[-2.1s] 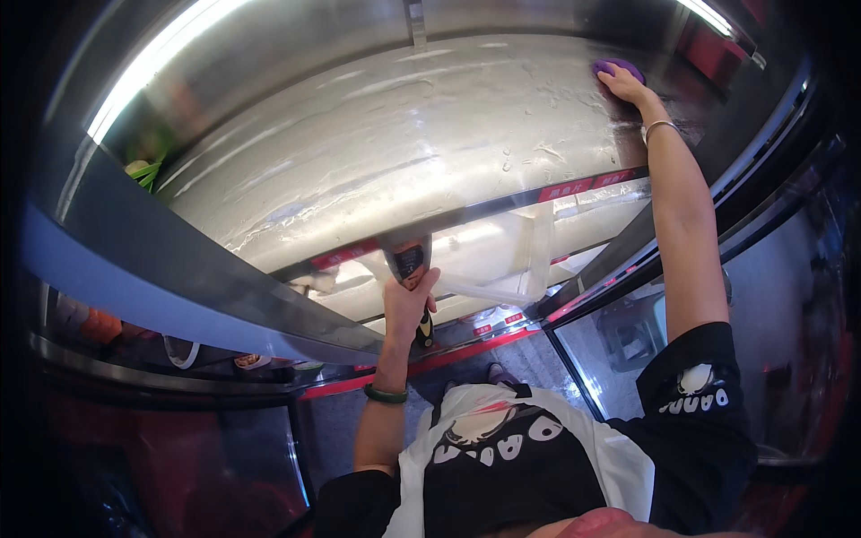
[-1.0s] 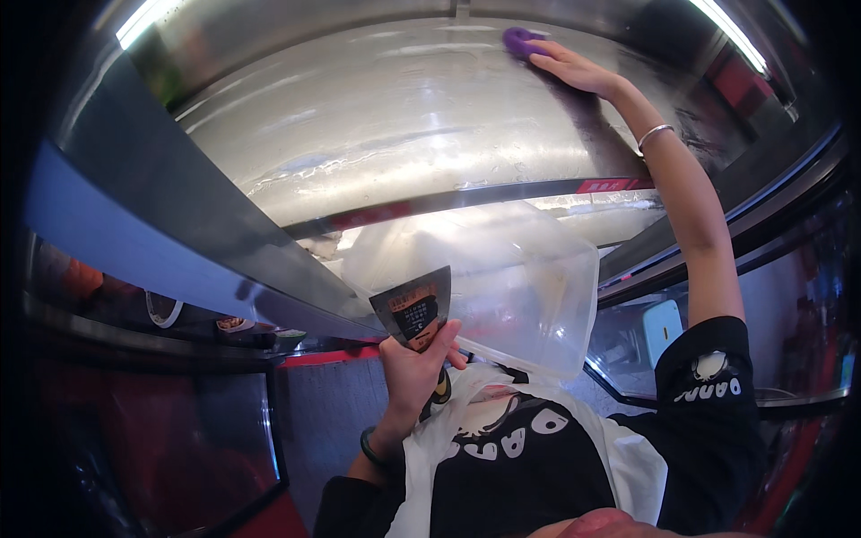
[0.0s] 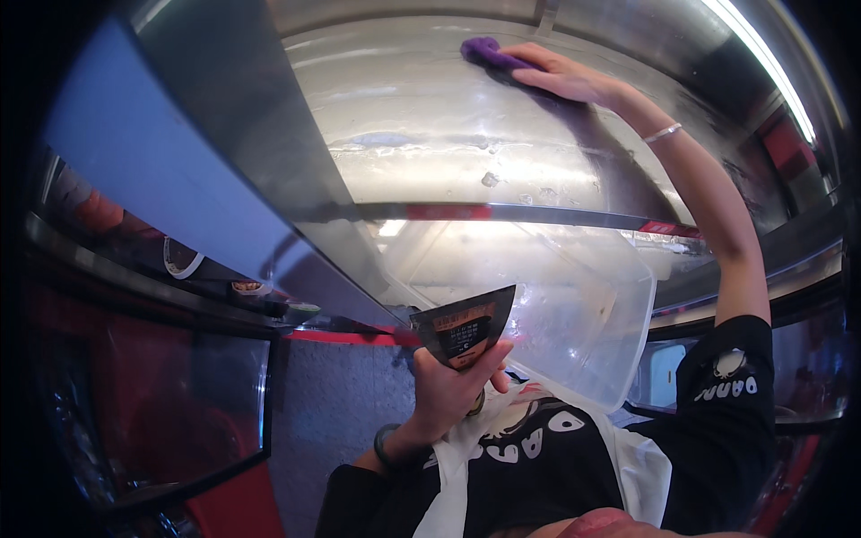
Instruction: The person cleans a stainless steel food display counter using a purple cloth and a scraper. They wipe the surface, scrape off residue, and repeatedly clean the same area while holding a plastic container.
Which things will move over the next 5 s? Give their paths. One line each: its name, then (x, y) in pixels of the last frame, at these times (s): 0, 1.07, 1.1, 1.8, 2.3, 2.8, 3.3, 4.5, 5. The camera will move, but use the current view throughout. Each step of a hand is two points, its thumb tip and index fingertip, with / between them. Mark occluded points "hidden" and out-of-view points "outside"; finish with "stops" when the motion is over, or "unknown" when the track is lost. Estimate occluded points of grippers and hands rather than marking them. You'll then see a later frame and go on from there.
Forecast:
purple cloth: (492, 55) (622, 284) (613, 290) (564, 225) (579, 228) hidden hidden hidden hidden
scraper with black and yellow handle: (467, 352) (460, 299) (458, 297) (528, 274) (561, 259) (578, 279) (582, 273) (590, 245) (586, 251)
clear plastic container: (538, 304) (516, 280) (513, 277) (489, 271) stops
left hand: (502, 346)/(500, 350) (485, 292)/(488, 297) (482, 290)/(487, 289) (525, 235)/(542, 232) (555, 203)/(555, 200) (591, 205)/(584, 222) (609, 227)/(595, 228) (587, 196)/(585, 193) (575, 193)/(576, 190)
right hand: (519, 73)/(503, 56) (645, 286)/(633, 266) (637, 291)/(623, 267) (550, 217)/(549, 210) (593, 218)/(586, 212) (558, 217)/(547, 225) (531, 199)/(539, 207) (528, 193)/(540, 209) (529, 197)/(523, 204)

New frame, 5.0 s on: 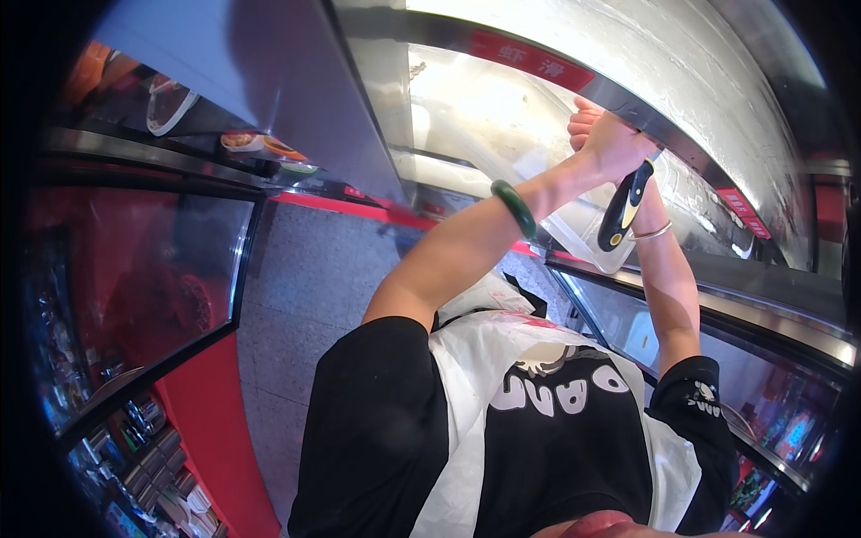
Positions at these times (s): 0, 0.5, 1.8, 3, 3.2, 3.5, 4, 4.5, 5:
purple cloth: hidden (620, 191) hidden hidden hidden hidden hidden hidden (458, 177)
scraper with black and yellow handle: (636, 182) (648, 147) (808, 194) (797, 173) (800, 183) (805, 189) (796, 167) (807, 185) (769, 98)
clear plastic container: (525, 151) (525, 151) (558, 173) (585, 181) (582, 180) (582, 180) (582, 180) (583, 181) (589, 182)
left hand: (646, 117)/(646, 115) (620, 102)/(627, 114) (506, 205)/(504, 194) (534, 214)/(534, 206) (533, 213)/(533, 204) (534, 210)/(535, 202) (532, 212)/(543, 196) (522, 206)/(536, 183) (520, 192)/(533, 172)
right hand: (591, 100)/(583, 104) (641, 178)/(650, 148) (822, 170)/(812, 173) (818, 159)/(807, 167) (816, 153)/(804, 161) (816, 160)/(804, 166) (816, 153)/(805, 159) (819, 158)/(804, 160) (793, 91)/(779, 101)

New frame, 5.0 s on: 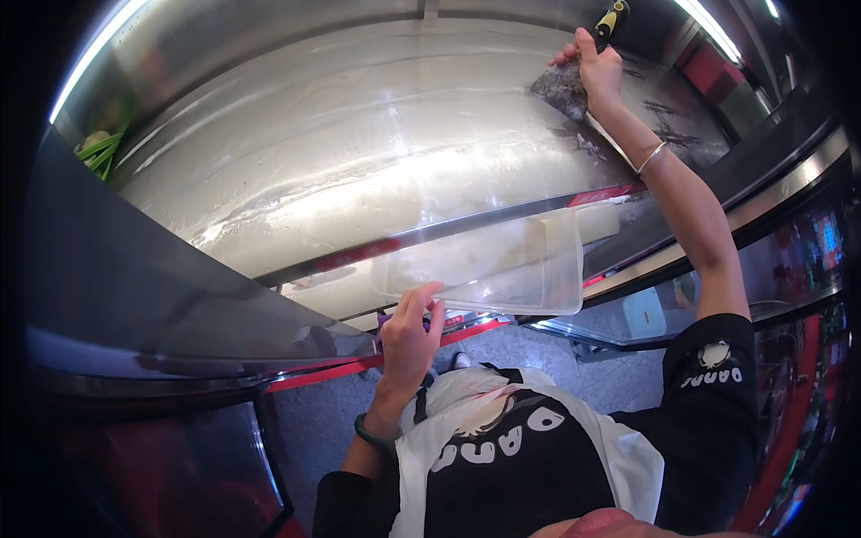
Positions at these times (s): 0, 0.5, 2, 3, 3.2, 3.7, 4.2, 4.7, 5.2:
purple cloth: (385, 324) (384, 337) (386, 364) (384, 365) (386, 368) (387, 365) (384, 362) (390, 359) (393, 362)
scraper with black and yellow handle: (583, 59) (629, 63) (453, 47) (441, 12) (412, 34) (391, 32) (406, 21) (350, 55) (395, 24)
clear plastic container: (482, 264) (483, 267) (463, 273) (455, 272) (453, 271) (452, 269) stops
left hand: (436, 307)/(435, 288) (453, 309)/(446, 291) (454, 332)/(443, 327) (452, 329)/(439, 325) (453, 330)/(440, 326) (454, 329)/(442, 323) (453, 326)/(440, 320) stops
right hand: (596, 30)/(591, 52) (608, 30)/(607, 50) (434, 10)/(441, 30) outside/(414, 14) outside/(405, 24) (367, 0)/(376, 16) outside/(382, 19) (342, 16)/(350, 40) (356, 6)/(362, 31)

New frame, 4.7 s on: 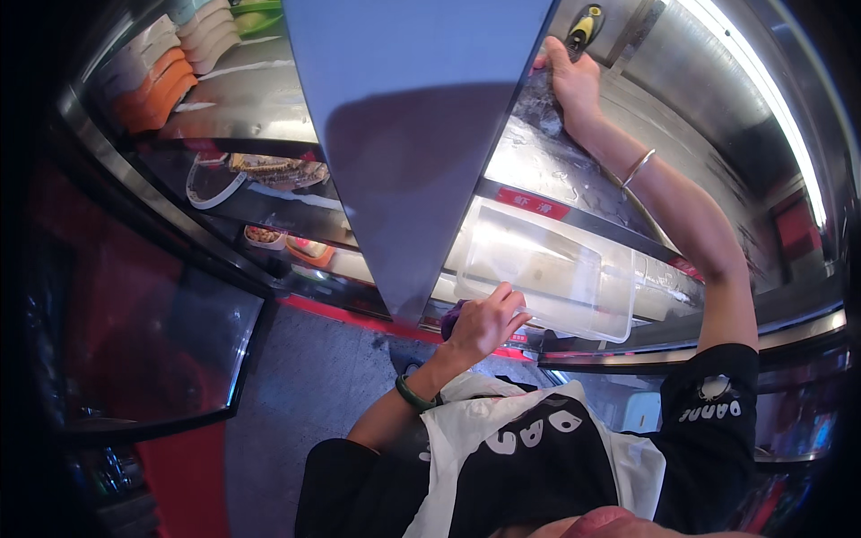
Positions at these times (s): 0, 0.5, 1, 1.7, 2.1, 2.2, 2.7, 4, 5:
purple cloth: (452, 320) (451, 324) (447, 327) (448, 322) (450, 323) (448, 320) (450, 323) (453, 305) (465, 297)
scraper with black and yellow handle: (560, 65) (607, 65) (641, 117) (635, 105) (588, 111) (610, 91) (675, 135) (701, 184) (733, 153)
clear plastic container: (546, 269) (546, 267) (545, 274) (549, 274) (548, 273) (549, 272) (549, 275) (555, 276) (558, 283)
right hand: (570, 34)/(565, 54) (587, 33)/(580, 54) (635, 76)/(629, 90) (626, 72)/(618, 86) (589, 62)/(584, 83) (601, 54)/(593, 75) (670, 99)/(660, 114) (717, 161)/(707, 172) (725, 124)/(729, 139)

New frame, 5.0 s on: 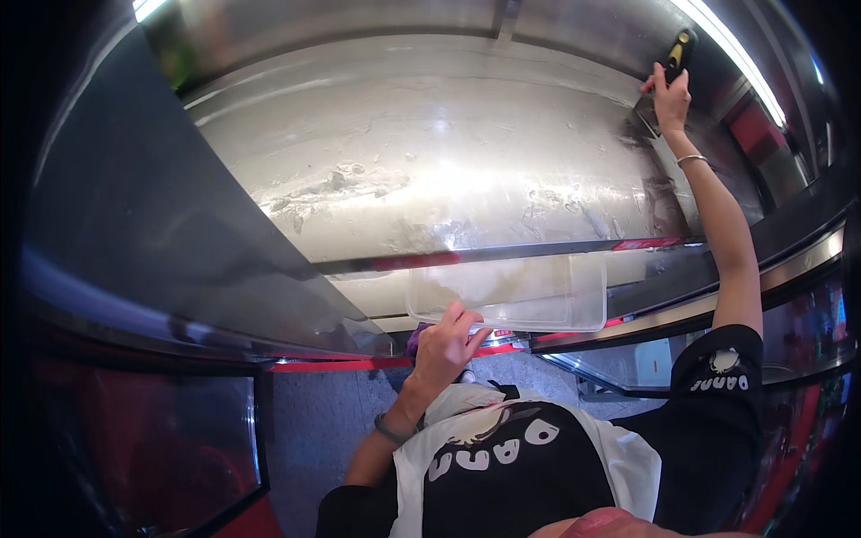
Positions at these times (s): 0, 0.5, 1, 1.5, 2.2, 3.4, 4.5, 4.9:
purple cloth: (417, 339) (416, 337) (421, 331) (417, 335) (419, 332) (429, 332) (431, 326) (427, 333)
scraper with black and yellow handle: (665, 83) (654, 74) (660, 78) (636, 78) (594, 50) (547, 33) (572, 36) (607, 49)
clear plastic container: (509, 292) (510, 295) (514, 294) (522, 298) (524, 297) (525, 288) (522, 282) (530, 298)
left hand: (486, 331)/(477, 323) (486, 329)/(475, 321) (490, 327)/(479, 318) (491, 322)/(481, 313) (493, 320)/(482, 311) (506, 313)/(492, 305) (506, 311)/(493, 304) (504, 319)/(491, 311)
right hand: (647, 55)/(656, 69) (651, 56)/(659, 71) (651, 59)/(659, 72) (634, 59)/(638, 69) (594, 32)/(603, 39) (529, 15)/(534, 24) (544, 22)/(546, 33) (589, 36)/(592, 46)

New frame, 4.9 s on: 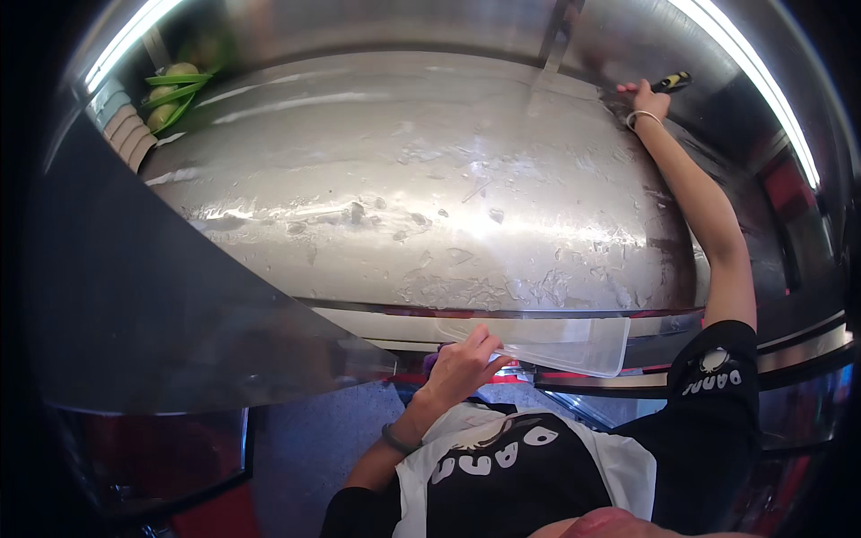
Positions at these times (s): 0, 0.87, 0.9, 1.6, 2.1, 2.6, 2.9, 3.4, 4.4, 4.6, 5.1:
scraper with black and yellow handle: (652, 90) (672, 97) (669, 95) (643, 88) (649, 86) (684, 137) (720, 146) (654, 96) (580, 53) (580, 53) (695, 125)
right hand: (636, 75)/(638, 85) (669, 84)/(681, 92) (668, 83)/(680, 92) (645, 72)/(656, 83) (636, 64)/(644, 74) (683, 116)/(683, 127) (712, 127)/(721, 142) (641, 75)/(642, 86) (579, 39)/(603, 47) (560, 38)/(586, 49) (679, 106)/(691, 118)

